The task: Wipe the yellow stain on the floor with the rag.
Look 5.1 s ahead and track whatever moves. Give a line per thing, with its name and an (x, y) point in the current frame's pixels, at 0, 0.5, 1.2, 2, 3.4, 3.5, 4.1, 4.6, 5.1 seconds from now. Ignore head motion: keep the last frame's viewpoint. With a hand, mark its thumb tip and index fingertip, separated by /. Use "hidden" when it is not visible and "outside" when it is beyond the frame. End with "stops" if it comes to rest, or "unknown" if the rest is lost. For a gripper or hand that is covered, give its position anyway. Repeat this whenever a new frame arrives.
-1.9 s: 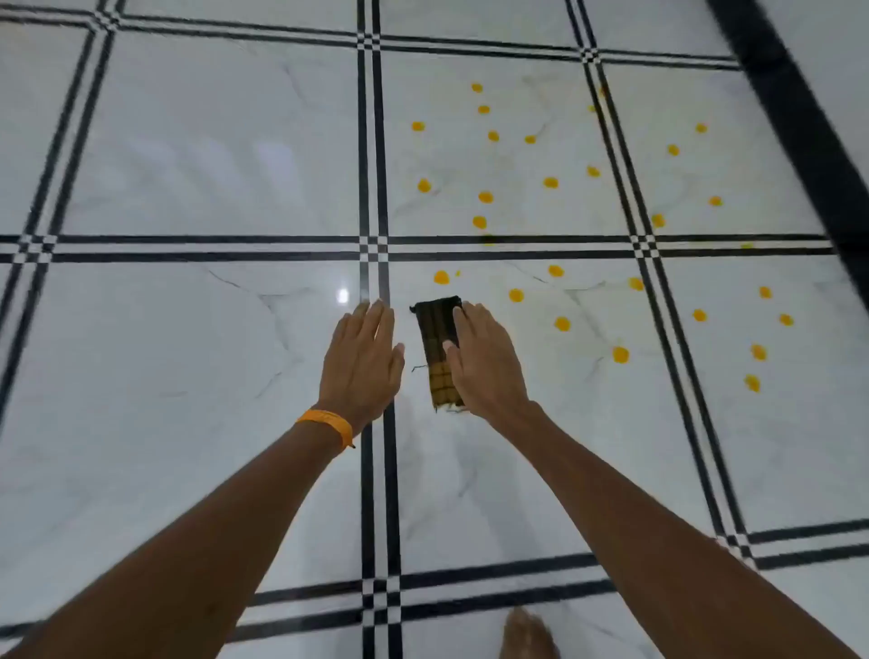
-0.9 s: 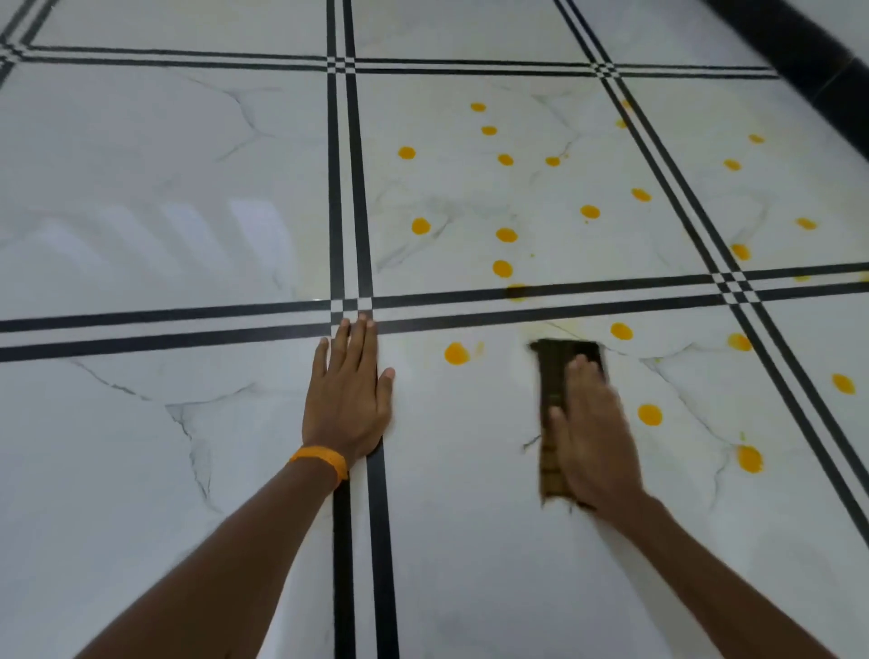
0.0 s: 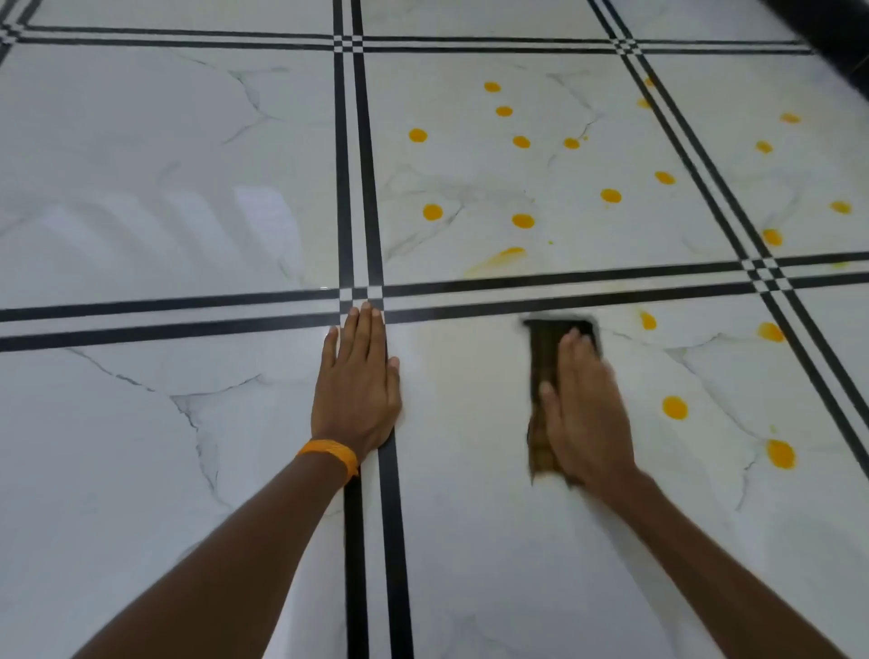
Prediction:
dark green and yellow plaid rag: (562, 399) (520, 337) (710, 567) (659, 482) outside outside outside outside outside
left hand: (390, 357)/(373, 312) (389, 359)/(373, 314) (536, 419)/(509, 360) (556, 394)/(539, 342) (768, 403)/(749, 352) stops
right hand: (550, 384)/(572, 342) (505, 328)/(535, 295) (702, 550)/(722, 494) (653, 477)/(663, 420) outside outside outside outside outside

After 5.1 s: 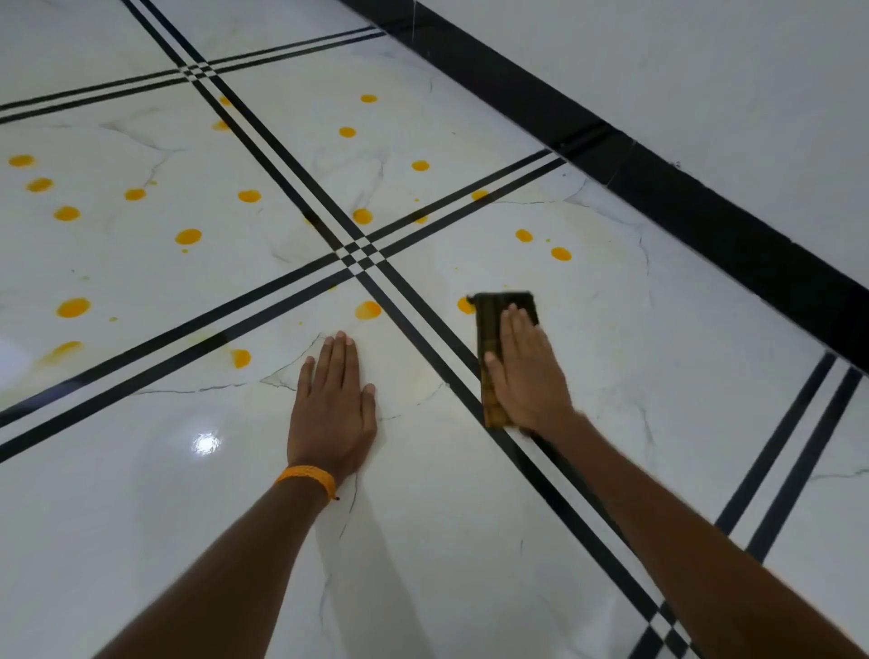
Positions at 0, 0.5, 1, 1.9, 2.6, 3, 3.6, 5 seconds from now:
dark green and yellow plaid rag: (509, 361) (542, 428) (548, 243) (500, 308) (509, 384) (508, 373) (580, 304) (517, 309)
left hand: (368, 384)/(347, 341) (367, 385)/(346, 342) (367, 383)/(346, 340) (366, 384)/(346, 339) (364, 384)/(344, 340) (361, 374)/(341, 342) (367, 362)/(341, 323) (367, 361)/(340, 324)
right hand: (497, 351)/(516, 320) (523, 376)/(541, 353) (551, 254)/(555, 243) (473, 284)/(501, 267) (483, 369)/(480, 332) (485, 359)/(480, 319) (565, 288)/(559, 260) (491, 295)/(493, 264)

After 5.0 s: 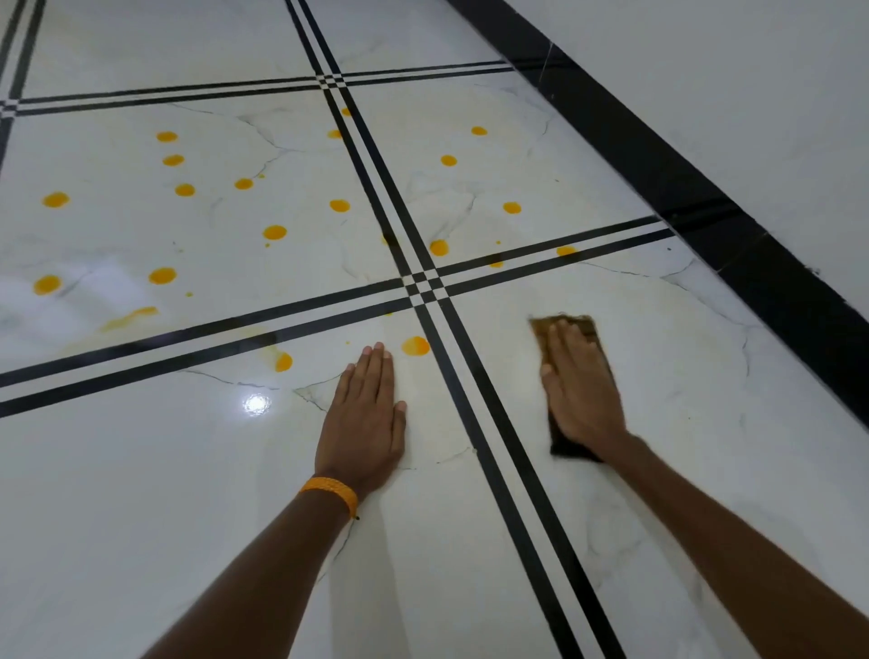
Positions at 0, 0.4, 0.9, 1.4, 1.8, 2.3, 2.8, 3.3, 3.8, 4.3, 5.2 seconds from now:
dark green and yellow plaid rag: (574, 387) (541, 407) (544, 379) (466, 328) (450, 350) (461, 329) (512, 339) (566, 313) (540, 282) (521, 295) (518, 313)
left hand: (399, 400)/(384, 354) (400, 400)/(384, 353) (323, 407)/(296, 360) (281, 402)/(221, 360) (278, 401)/(219, 360) (278, 402)/(221, 360) (352, 403)/(332, 345) (415, 339)/(388, 298) stops
right hand: (550, 364)/(560, 330) (523, 393)/(525, 348) (521, 358)/(532, 324) (438, 301)/(464, 278) (419, 333)/(433, 296) (431, 301)/(457, 276) (483, 310)/(511, 290) (544, 284)/(567, 269) (513, 260)/(531, 246) (491, 278)/(507, 251) (487, 294)/(492, 265)

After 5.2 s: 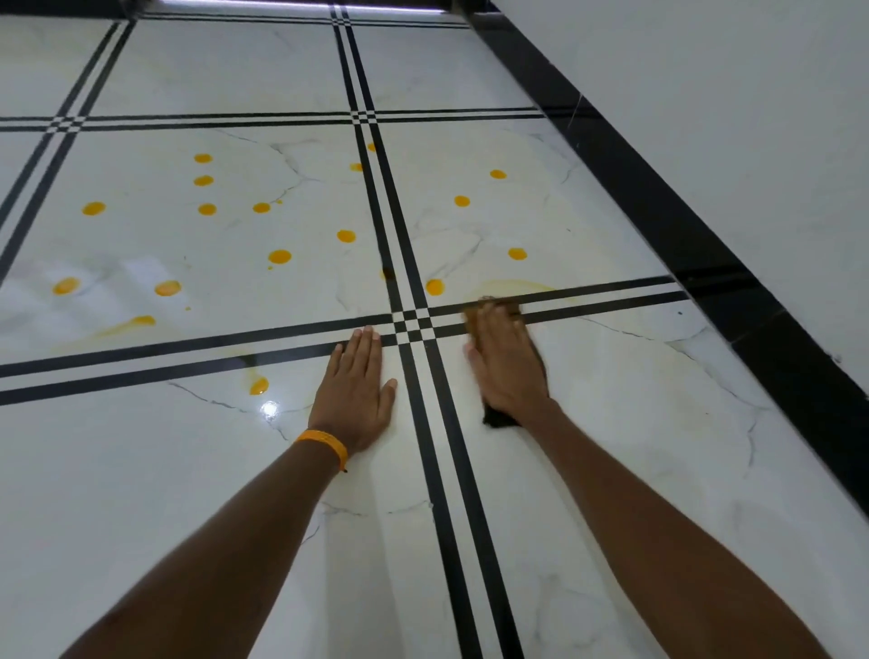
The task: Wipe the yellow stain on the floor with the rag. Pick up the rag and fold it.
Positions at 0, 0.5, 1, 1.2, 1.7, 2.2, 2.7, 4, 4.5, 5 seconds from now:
dark green and yellow plaid rag: (504, 363) (484, 428) (468, 354) (467, 300) (426, 305) (396, 331) (376, 347) (411, 337) (397, 316) (422, 280)
left hand: (392, 379)/(374, 336) (392, 370)/(379, 337) (477, 314)/(465, 287) (458, 270)/(452, 270) (444, 214)/(432, 234) (334, 170)/(332, 206) (288, 105)/(346, 189) (355, 261)/(355, 198) (335, 278)/(324, 237) (301, 165)/(342, 220)
right hand: (471, 341)/(484, 311) (472, 392)/(475, 395) (480, 288)/(479, 286) (471, 265)/(470, 239) (464, 308)/(458, 313) (488, 308)/(491, 303) (438, 298)/(391, 267) (468, 274)/(485, 271) (492, 295)/(475, 243) (511, 193)/(462, 235)

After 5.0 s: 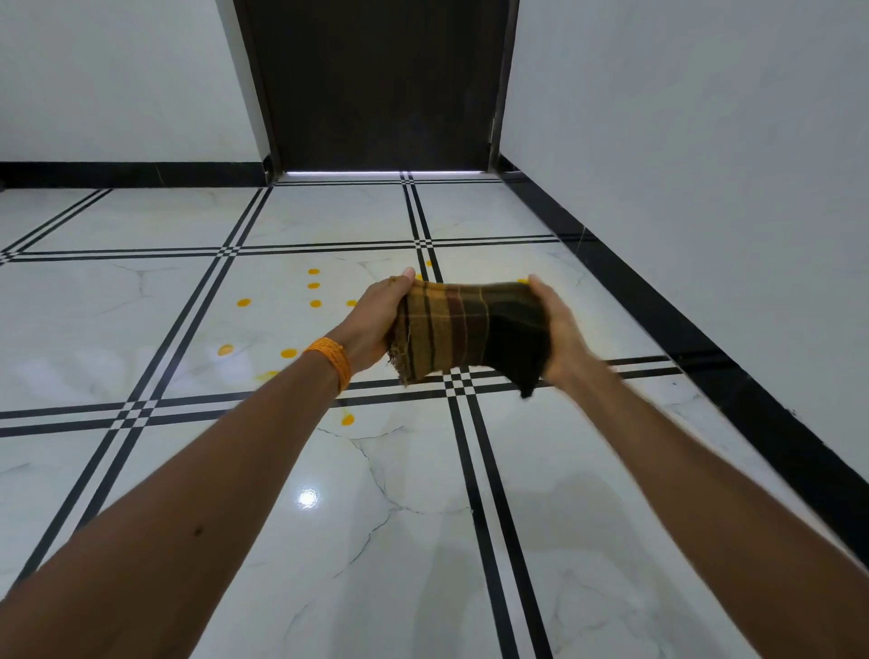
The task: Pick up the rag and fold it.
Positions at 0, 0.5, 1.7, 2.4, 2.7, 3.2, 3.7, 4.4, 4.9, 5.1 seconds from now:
dark green and yellow plaid rag: (470, 330) (447, 353) (457, 318) (473, 336) (467, 339) (439, 325) outside outside (54, 275) (128, 349)
left hand: (413, 272)/(429, 299) (408, 327)/(413, 317) (391, 316)/(409, 295) (445, 337)/(440, 298) (485, 312)/(489, 317) (446, 294)/(451, 294) outside outside (29, 259)/(63, 269) (101, 340)/(129, 335)
right hand: (517, 285)/(492, 307) (481, 345)/(467, 342) (514, 295)/(506, 276) (483, 311)/(466, 305) (478, 284)/(470, 269) (435, 280)/(426, 304) outside outside (42, 270)/(100, 260) (126, 350)/(168, 331)

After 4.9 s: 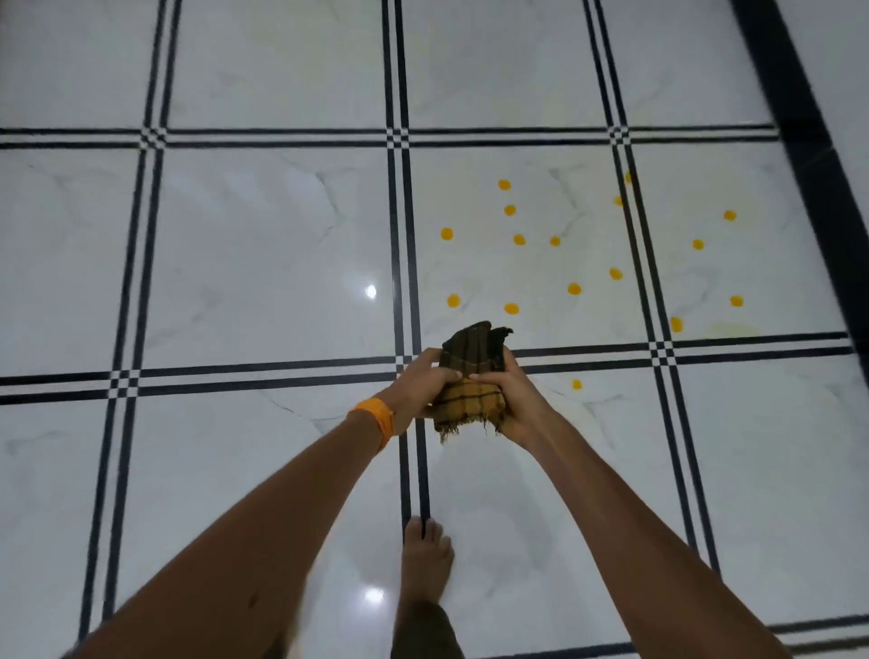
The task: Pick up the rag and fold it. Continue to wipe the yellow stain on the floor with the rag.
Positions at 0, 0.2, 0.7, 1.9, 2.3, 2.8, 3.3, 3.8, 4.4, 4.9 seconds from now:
dark green and yellow plaid rag: (471, 378) (458, 373) (468, 351) (470, 310) (466, 280) (432, 309) (453, 332) (497, 371) (583, 374) (548, 322)
left hand: (459, 373)/(456, 355) (450, 376)/(450, 355) (406, 341)/(405, 322) (419, 275)/(415, 249) (398, 250)/(388, 222) (397, 250)/(388, 222) (398, 251)/(388, 222) (432, 266)/(426, 242) (462, 290)/(457, 260) (461, 289)/(456, 258)
right hand: (469, 381)/(477, 341) (458, 374)/(467, 341) (483, 350)/(500, 337) (459, 295)/(483, 280) (458, 268)/(482, 254) (422, 295)/(439, 272) (441, 317)/(461, 296) (488, 354)/(512, 335) (581, 353)/(611, 363) (542, 306)/(574, 304)

